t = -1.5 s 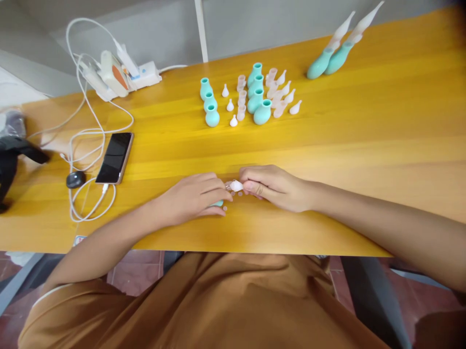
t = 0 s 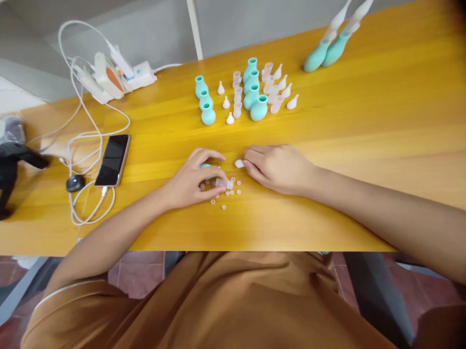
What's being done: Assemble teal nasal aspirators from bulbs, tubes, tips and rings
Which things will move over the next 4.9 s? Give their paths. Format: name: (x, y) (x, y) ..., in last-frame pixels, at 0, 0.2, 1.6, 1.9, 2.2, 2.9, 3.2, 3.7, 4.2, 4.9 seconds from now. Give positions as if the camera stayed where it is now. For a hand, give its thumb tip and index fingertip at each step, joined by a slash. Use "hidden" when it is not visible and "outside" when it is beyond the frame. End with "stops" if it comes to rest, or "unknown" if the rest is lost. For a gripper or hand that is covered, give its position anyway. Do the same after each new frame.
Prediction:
teal bulb: (206, 169) (206, 169) (206, 169) (206, 169) (206, 169) (206, 169) (206, 169) (210, 167) (206, 188) (216, 190)
clear connector tube: (225, 183) (223, 179) (216, 176) (218, 183) (218, 189) (221, 190) (231, 164) (233, 160) (227, 185) (234, 189)
white nozzle tip: (240, 163) (239, 161) (237, 178) (235, 184) (234, 189) (235, 191) (244, 165) (246, 161) (240, 185) (246, 191)
left hand: (223, 187)/(225, 183) (223, 183)/(224, 176) (220, 187)/(210, 171) (225, 195)/(218, 183) (226, 203)/(219, 190) (230, 203)/(222, 191) (212, 173)/(216, 144) (210, 181)/(210, 159) (224, 194)/(226, 180) (229, 200)/(224, 180)
right hand: (243, 163)/(249, 167) (244, 161)/(250, 167) (242, 175)/(251, 188) (241, 186)/(248, 193) (238, 196)/(248, 197) (239, 198)/(243, 201) (248, 162)/(262, 178) (251, 154)/(265, 173) (242, 190)/(253, 192) (230, 201)/(241, 195)

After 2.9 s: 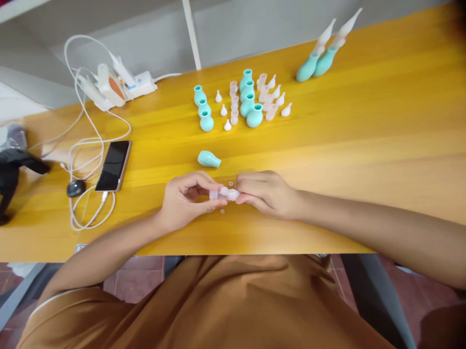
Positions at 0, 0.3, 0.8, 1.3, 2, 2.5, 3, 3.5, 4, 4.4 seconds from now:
teal bulb: (209, 159) (209, 159) (209, 172) (205, 192) (215, 194) (216, 195) (219, 197) (216, 200) (220, 203) (214, 195)
clear connector tube: (219, 194) (229, 169) (231, 165) (225, 190) (232, 193) (234, 194) (235, 198) (233, 200) (234, 202) (232, 194)
white nozzle tip: (233, 195) (242, 170) (243, 166) (237, 189) (244, 195) (245, 197) (244, 201) (244, 199) stops
left hand: (228, 207)/(221, 195) (211, 178)/(214, 150) (209, 185)/(208, 164) (223, 198)/(225, 185) (227, 204)/(222, 185) (226, 203)/(226, 189) (229, 204)/(228, 195) (228, 208)/(225, 201) (230, 211)/(228, 203) (227, 203)/(226, 190)
right hand: (237, 202)/(241, 205) (245, 167)/(259, 182) (248, 159)/(262, 177) (240, 194)/(251, 196) (228, 204)/(239, 199) (229, 206)/(242, 195) (230, 204)/(248, 197) (232, 203)/(252, 198) (231, 206)/(248, 197) (229, 207)/(248, 193)

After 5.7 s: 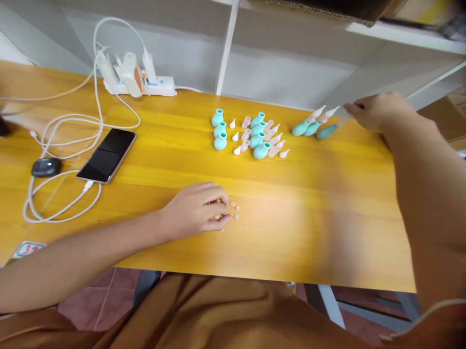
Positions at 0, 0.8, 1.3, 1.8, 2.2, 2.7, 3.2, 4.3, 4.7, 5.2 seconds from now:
white nozzle tip: (284, 154) (284, 154) (284, 154) (281, 154) (281, 154) (296, 156) (253, 204) (240, 216) (241, 219) (252, 187)
small clear ring: hidden hidden hidden (209, 201) (208, 202) (220, 203) (234, 211) (234, 218) (235, 220) hidden
left hand: (230, 214)/(224, 216) (225, 207)/(225, 211) (202, 190)/(210, 189) (206, 202)/(210, 197) (205, 201)/(206, 202) (218, 204)/(217, 201) (237, 215)/(231, 209) (239, 223)/(231, 215) (239, 225)/(233, 219) (222, 188)/(222, 192)
right hand: (343, 109)/(359, 125) (370, 86)/(377, 99) (287, 146)/(290, 158) (281, 146)/(284, 160) (282, 146)/(282, 161) (300, 141)/(303, 172) (262, 192)/(254, 212) (245, 206)/(238, 223) (243, 209)/(242, 226) (255, 182)/(256, 194)

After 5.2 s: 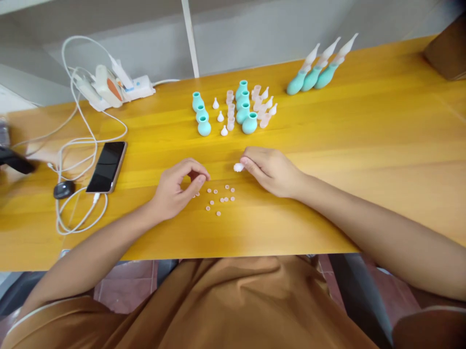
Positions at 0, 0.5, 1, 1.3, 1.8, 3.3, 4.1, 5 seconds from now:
clear connector tube: (264, 121) (264, 121) (264, 119) (269, 126) (253, 150) (228, 186) (229, 183) (222, 191)
left hand: (204, 176)/(207, 179) (212, 191)/(216, 192) (212, 192)/(215, 193) (212, 193)/(218, 192) (214, 193)/(217, 194) (221, 202)/(226, 188) (219, 199)/(232, 179) (222, 200)/(223, 185)
right hand: (239, 161)/(247, 173) (277, 123)/(270, 125) (261, 122)/(263, 122) (263, 122)/(266, 126) (247, 156)/(250, 154) (227, 191)/(225, 187) (230, 185)/(227, 183) (222, 205)/(221, 191)

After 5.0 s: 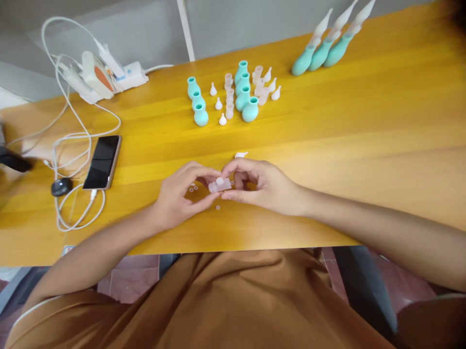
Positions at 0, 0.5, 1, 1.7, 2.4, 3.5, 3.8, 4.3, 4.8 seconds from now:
white nozzle tip: (240, 155) (239, 157) (230, 174) (231, 177) (230, 179) (229, 183) (228, 184) (228, 171) (252, 141)
clear connector tube: (220, 185) (214, 177) (215, 176) (217, 180) (218, 181) (217, 186) (216, 186) (213, 174) (238, 143)
left hand: (220, 195)/(221, 179) (213, 183)/(208, 172) (213, 184)/(208, 176) (218, 193)/(208, 182) (217, 192)/(207, 183) (219, 200)/(209, 188) (218, 200)/(207, 189) (215, 185)/(205, 178) (200, 172)/(207, 165)
right hand: (220, 201)/(219, 185) (245, 162)/(239, 154) (230, 183)/(229, 176) (233, 188)/(232, 180) (233, 185)/(232, 181) (235, 190)/(240, 188) (235, 190)/(237, 191) (250, 150)/(247, 166) (258, 130)/(260, 155)

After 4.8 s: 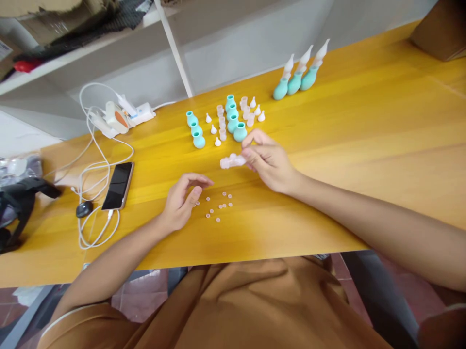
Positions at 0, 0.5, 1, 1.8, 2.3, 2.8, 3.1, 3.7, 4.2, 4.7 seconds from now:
white nozzle tip: (241, 160) (242, 140) (228, 195) (232, 186) (233, 194) (236, 201) (236, 203) (235, 208) (237, 212) (235, 206)
clear connector tube: (229, 162) (233, 141) (215, 198) (221, 184) (220, 195) (223, 200) (224, 203) (225, 208) (227, 212) (224, 207)
teal bulb: (240, 132) (240, 132) (219, 202) (200, 189) (201, 199) (205, 204) (205, 206) (208, 212) (209, 215) (206, 211)
left hand: (200, 189)/(206, 182) (204, 193)/(211, 188) (220, 211)/(216, 192) (204, 196)/(207, 183) (216, 202)/(215, 192) (220, 209)/(218, 198) (221, 212)/(217, 200) (223, 218)/(220, 208) (224, 222)/(222, 213) (224, 217)/(218, 206)
right hand: (243, 152)/(251, 170) (241, 136)/(247, 147) (229, 189)/(239, 208) (233, 181)/(246, 192) (226, 208)/(240, 199) (224, 211)/(240, 207) (225, 213)/(239, 207) (227, 217)/(238, 206) (228, 224)/(239, 211) (225, 217)/(238, 207)

